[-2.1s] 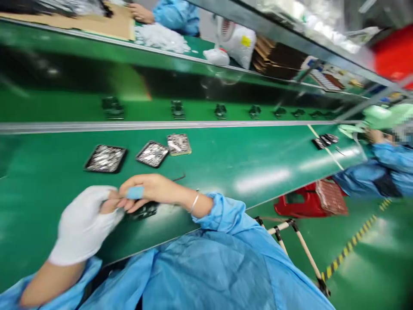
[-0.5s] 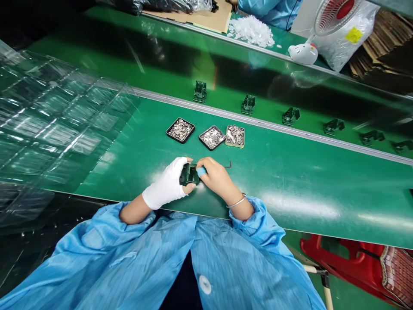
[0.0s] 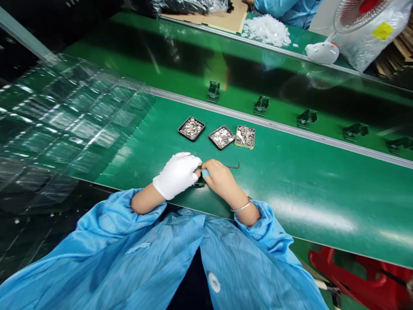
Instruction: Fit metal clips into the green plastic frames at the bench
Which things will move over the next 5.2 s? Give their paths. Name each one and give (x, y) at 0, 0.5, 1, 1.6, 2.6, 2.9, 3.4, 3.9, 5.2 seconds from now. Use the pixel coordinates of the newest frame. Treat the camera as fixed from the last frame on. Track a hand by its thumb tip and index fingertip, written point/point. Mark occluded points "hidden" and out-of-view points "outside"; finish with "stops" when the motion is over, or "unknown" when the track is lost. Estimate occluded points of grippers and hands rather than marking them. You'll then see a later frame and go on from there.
green plastic frame: (199, 179) (199, 168) (198, 170) (198, 172) (197, 174) (196, 171) (195, 170) (202, 170) (206, 176)
L-shaped hex key: (234, 167) (234, 167) (211, 169) (211, 169) (211, 174) (210, 172) (237, 159) stops
left hand: (198, 169)/(197, 171) (200, 175)/(199, 155) (195, 178)/(194, 161) (195, 178)/(195, 162) (195, 179)/(195, 164) (194, 178)/(194, 163) (196, 179)/(192, 161) (199, 177)/(201, 159) (202, 165)/(196, 172)
right hand: (208, 173)/(201, 172) (217, 170)/(210, 168) (218, 170)/(210, 171) (219, 174)/(209, 174) (219, 179)/(209, 178) (217, 178)/(209, 176) (212, 168)/(210, 169) (224, 154)/(219, 153) (207, 165)/(205, 167)

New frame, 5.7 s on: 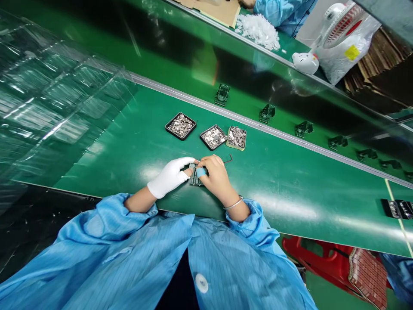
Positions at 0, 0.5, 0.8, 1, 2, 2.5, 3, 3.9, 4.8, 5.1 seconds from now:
green plastic frame: (196, 176) (197, 177) (197, 177) (197, 173) (179, 72) (189, 81) stops
left hand: (194, 169)/(198, 165) (197, 164)/(197, 162) (192, 162)/(193, 151) (175, 154)/(174, 145) (180, 72)/(166, 58) unknown
right hand: (201, 170)/(197, 169) (202, 168)/(200, 164) (205, 164)/(203, 160) (198, 187)/(197, 163) (207, 174)/(203, 157) (203, 178)/(198, 165) (209, 170)/(205, 162) (194, 183)/(186, 162) (205, 163)/(203, 156) (201, 163)/(200, 163)

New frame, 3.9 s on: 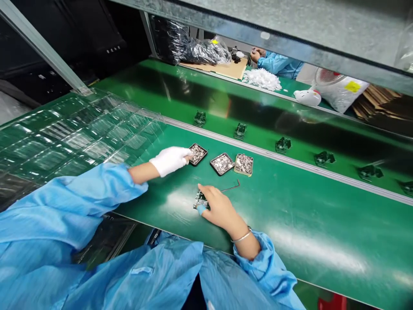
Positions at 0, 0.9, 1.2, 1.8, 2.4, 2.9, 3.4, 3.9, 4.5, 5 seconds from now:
green plastic frame: (201, 201) (200, 205) (200, 205) (192, 199) (191, 200) (191, 199) (197, 199) (198, 194) (195, 197) (195, 197)
small metal clip: hidden (210, 180) (207, 185) (208, 190) (198, 192) (200, 191) hidden hidden hidden hidden
left hand: (191, 162)/(190, 165) (211, 177)/(206, 178) (206, 184)/(204, 183) (195, 203)/(196, 187) (194, 205)/(196, 191) (195, 205)/(199, 191) (198, 195)/(201, 189) (199, 195)/(198, 182) (184, 187)/(185, 175) (202, 178)/(202, 177)
right hand: (203, 208)/(196, 186) (212, 187)/(211, 181) (209, 187)/(208, 188) (210, 192)/(208, 194) (202, 198)/(198, 200) (203, 198)/(200, 199) (205, 198)/(201, 197) (222, 176)/(218, 174) (229, 164)/(225, 162) (200, 176)/(204, 177)

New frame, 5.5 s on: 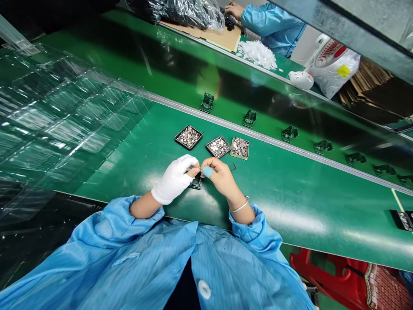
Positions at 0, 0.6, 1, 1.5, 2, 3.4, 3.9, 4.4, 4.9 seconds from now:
L-shaped hex key: (233, 168) (233, 168) (233, 168) (233, 168) (233, 168) (215, 177) (210, 178) (210, 184) (239, 177)
small metal clip: (200, 169) (204, 176) (207, 175) (204, 174) hidden hidden hidden hidden hidden
left hand: (199, 167)/(197, 170) (204, 177)/(200, 180) (197, 189)/(195, 166) (201, 185)/(199, 172) (199, 180)/(199, 178) (195, 187)/(199, 170) (195, 190)/(198, 171) (195, 190)/(198, 171) (200, 191)/(195, 171)
right hand: (201, 168)/(202, 169) (202, 180)/(204, 180) (210, 176)/(208, 178) (212, 181)/(203, 179) (206, 181)/(200, 179) (224, 179)/(215, 177) (218, 183)/(208, 181) (218, 187)/(207, 185) (210, 176)/(209, 178)

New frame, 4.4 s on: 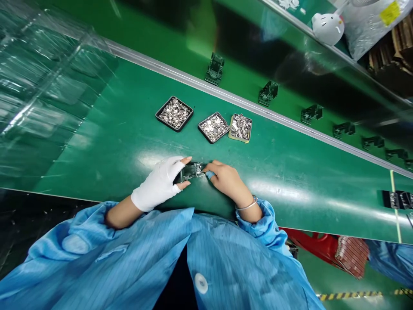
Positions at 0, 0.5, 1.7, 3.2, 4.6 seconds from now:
green plastic frame: (190, 171) (189, 170) (202, 175) (199, 168) (196, 164)
L-shaped hex key: (205, 172) (236, 165) stops
left hand: (187, 179)/(190, 158) (192, 183)/(184, 159) (198, 161)/(200, 158) (195, 163)/(200, 159) (174, 149)/(171, 137)
right hand: (214, 175)/(202, 173) (204, 165)/(203, 167) (220, 153)/(214, 152) (203, 161)/(200, 162) (198, 184)/(195, 159)

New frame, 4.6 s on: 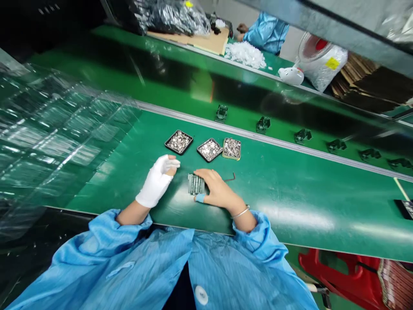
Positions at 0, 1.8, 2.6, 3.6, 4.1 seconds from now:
green plastic frame: (196, 184) (183, 103) stops
green plastic frame: hidden hidden (144, 123) (188, 186) (188, 186)
right hand: (196, 197)/(194, 176) (208, 179)/(203, 174) (188, 177)/(193, 154) (196, 189)/(192, 168) (203, 173)/(199, 162)

